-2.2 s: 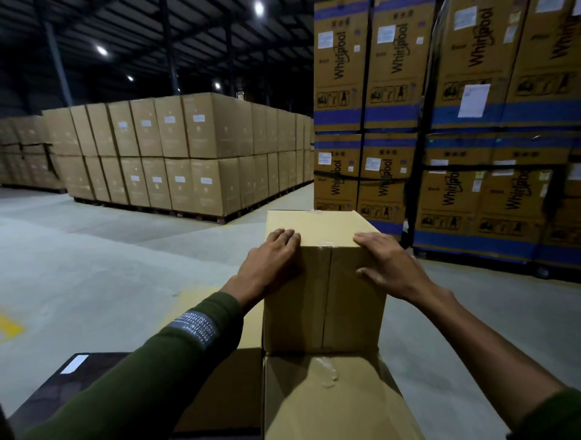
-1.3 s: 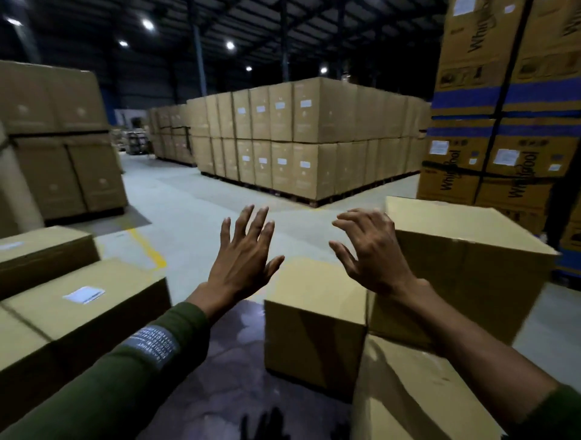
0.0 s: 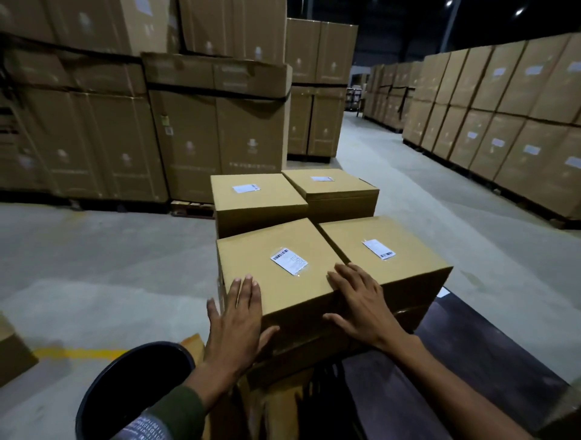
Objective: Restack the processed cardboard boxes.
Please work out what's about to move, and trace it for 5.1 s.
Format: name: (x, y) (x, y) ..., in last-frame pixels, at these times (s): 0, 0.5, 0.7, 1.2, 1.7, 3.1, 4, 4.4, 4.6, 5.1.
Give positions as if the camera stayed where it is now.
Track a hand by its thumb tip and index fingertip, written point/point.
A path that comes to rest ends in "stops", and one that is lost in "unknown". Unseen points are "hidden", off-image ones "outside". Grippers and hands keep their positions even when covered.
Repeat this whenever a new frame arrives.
brown cardboard box: (283, 295) (276, 299) (274, 316) (281, 390) outside outside outside outside outside outside
white barcode label: (290, 261) (290, 261) (290, 261) (290, 261) (290, 261) outside outside outside outside outside
left hand: (275, 332)/(252, 291) (267, 338)/(245, 292) (257, 364)/(237, 307) outside/(244, 426) outside outside/(502, 436) outside/(503, 438) outside/(503, 438) outside/(501, 437) outside/(500, 433)
right hand: (325, 314)/(329, 272) (322, 320)/(309, 279) (311, 342)/(305, 299) outside outside outside outside outside outside outside

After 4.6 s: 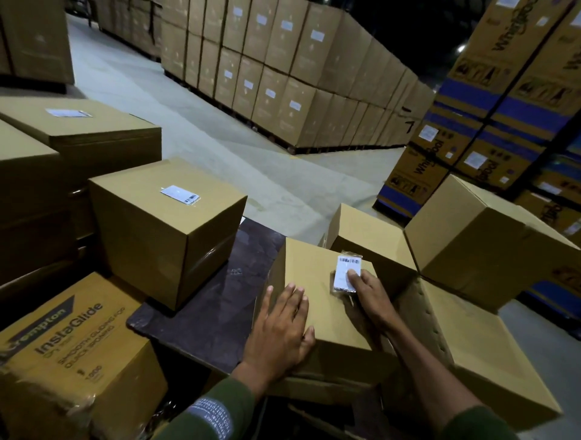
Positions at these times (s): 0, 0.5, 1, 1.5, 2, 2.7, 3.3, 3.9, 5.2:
brown cardboard box: (327, 319) (321, 321) (317, 318) (310, 319) (309, 320) (310, 313) stops
white barcode label: (347, 273) (359, 304) (328, 273) (333, 274) (344, 296) (320, 291) (41, 356) outside hidden
left hand: (309, 328)/(301, 301) (307, 327)/(301, 300) (306, 327)/(300, 298) (304, 325)/(297, 295) (302, 326)/(294, 296) (297, 333)/(271, 286) outside unknown
right hand: (348, 271)/(341, 277) (365, 304)/(355, 306) (345, 275)/(341, 284) (358, 277)/(358, 288) (372, 299)/(373, 312) (340, 303)/(339, 310) outside outside (297, 364)/(289, 353)

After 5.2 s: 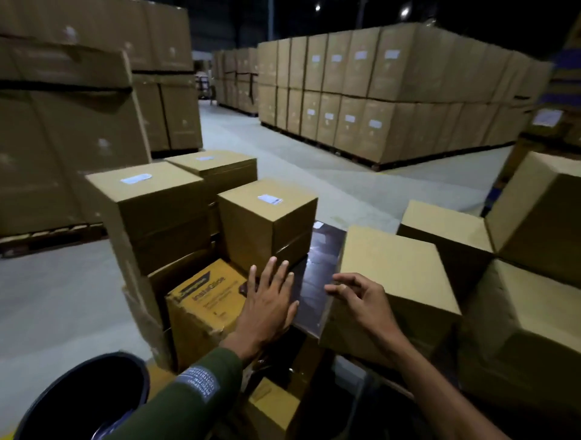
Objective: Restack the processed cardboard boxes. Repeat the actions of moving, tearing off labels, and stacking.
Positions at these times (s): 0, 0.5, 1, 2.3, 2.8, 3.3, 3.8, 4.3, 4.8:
brown cardboard box: (392, 295) (378, 290) (376, 293) (469, 243) outside outside outside outside outside
left hand: (294, 302)/(286, 282) (367, 302)/(364, 261) (362, 305)/(365, 272) (428, 231)/(449, 181) outside outside outside outside outside
right hand: (338, 285)/(333, 279) (425, 312)/(433, 284) (412, 316)/(419, 272) (513, 282)/(546, 219) outside outside outside outside outside

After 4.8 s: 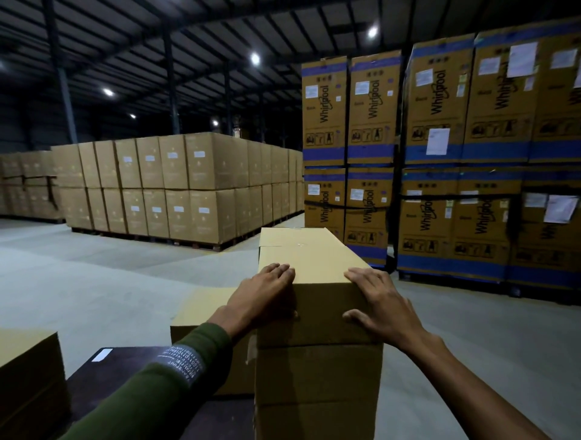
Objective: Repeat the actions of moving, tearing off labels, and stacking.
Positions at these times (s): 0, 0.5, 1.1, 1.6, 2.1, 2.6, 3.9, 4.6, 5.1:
brown cardboard box: (29, 381) (29, 381) (29, 381) (29, 381) (29, 381) (29, 381) (48, 416) (64, 421) (78, 418)
left hand: (295, 310)/(294, 263) (307, 305)/(294, 263) (239, 304)/(225, 268) (40, 380)/(18, 342) outside outside outside outside/(10, 409) outside
right hand: (343, 310)/(346, 267) (338, 305)/(351, 263) (284, 293)/(298, 258) (105, 350)/(122, 309) outside outside (34, 419)/(63, 367) (53, 409)/(80, 386) (85, 396)/(103, 369)

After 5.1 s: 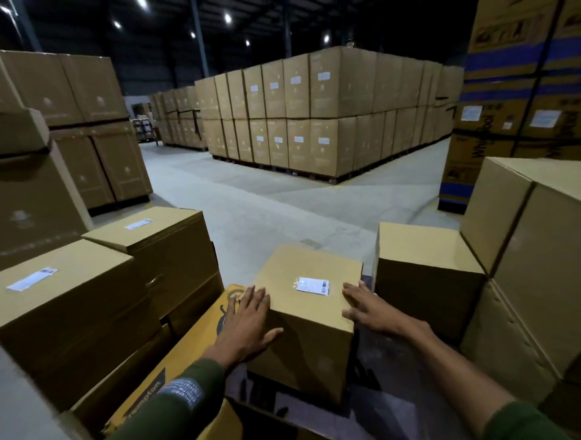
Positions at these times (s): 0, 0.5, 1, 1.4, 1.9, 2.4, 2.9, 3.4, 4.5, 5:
brown cardboard box: (304, 318) (312, 320) (317, 319) (321, 317) (324, 315) (326, 315) (327, 320) (330, 318) (338, 319) (326, 318)
white barcode label: (312, 286) (312, 286) (334, 290) (334, 290) (340, 286) (346, 258) (326, 278) (344, 277) (364, 283) (336, 286)
left hand: (285, 324)/(268, 289) (272, 337)/(263, 292) (272, 338)/(266, 292) (273, 335)/(265, 290) (273, 319)/(263, 279) (272, 318)/(262, 278) (275, 338)/(263, 294) (274, 339)/(263, 293) (274, 322)/(263, 282) (273, 322)/(263, 282)
right hand: (344, 310)/(345, 289) (342, 287)/(342, 282) (312, 288)/(314, 275) (310, 292)/(313, 278) (311, 292)/(315, 275) (316, 260)/(321, 266) (297, 270)/(296, 279) (312, 269)/(312, 279) (324, 274)/(323, 281) (312, 282)/(311, 285)

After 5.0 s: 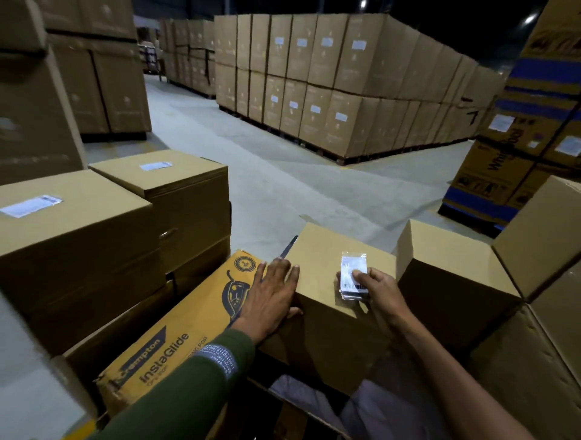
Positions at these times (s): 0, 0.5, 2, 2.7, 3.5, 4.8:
brown cardboard box: (334, 304) (321, 302) (321, 302) (321, 302) (320, 295) (349, 263)
white barcode label: (353, 275) (299, 284) hidden hidden hidden hidden
left hand: (300, 305)/(296, 260) (227, 355)/(206, 306) outside outside/(167, 386) (289, 315)/(291, 269) (331, 252)/(340, 227)
right hand: (353, 272)/(347, 275) (300, 288)/(295, 287) outside (243, 422)/(242, 370) (345, 330)/(359, 292) (410, 236)/(408, 236)

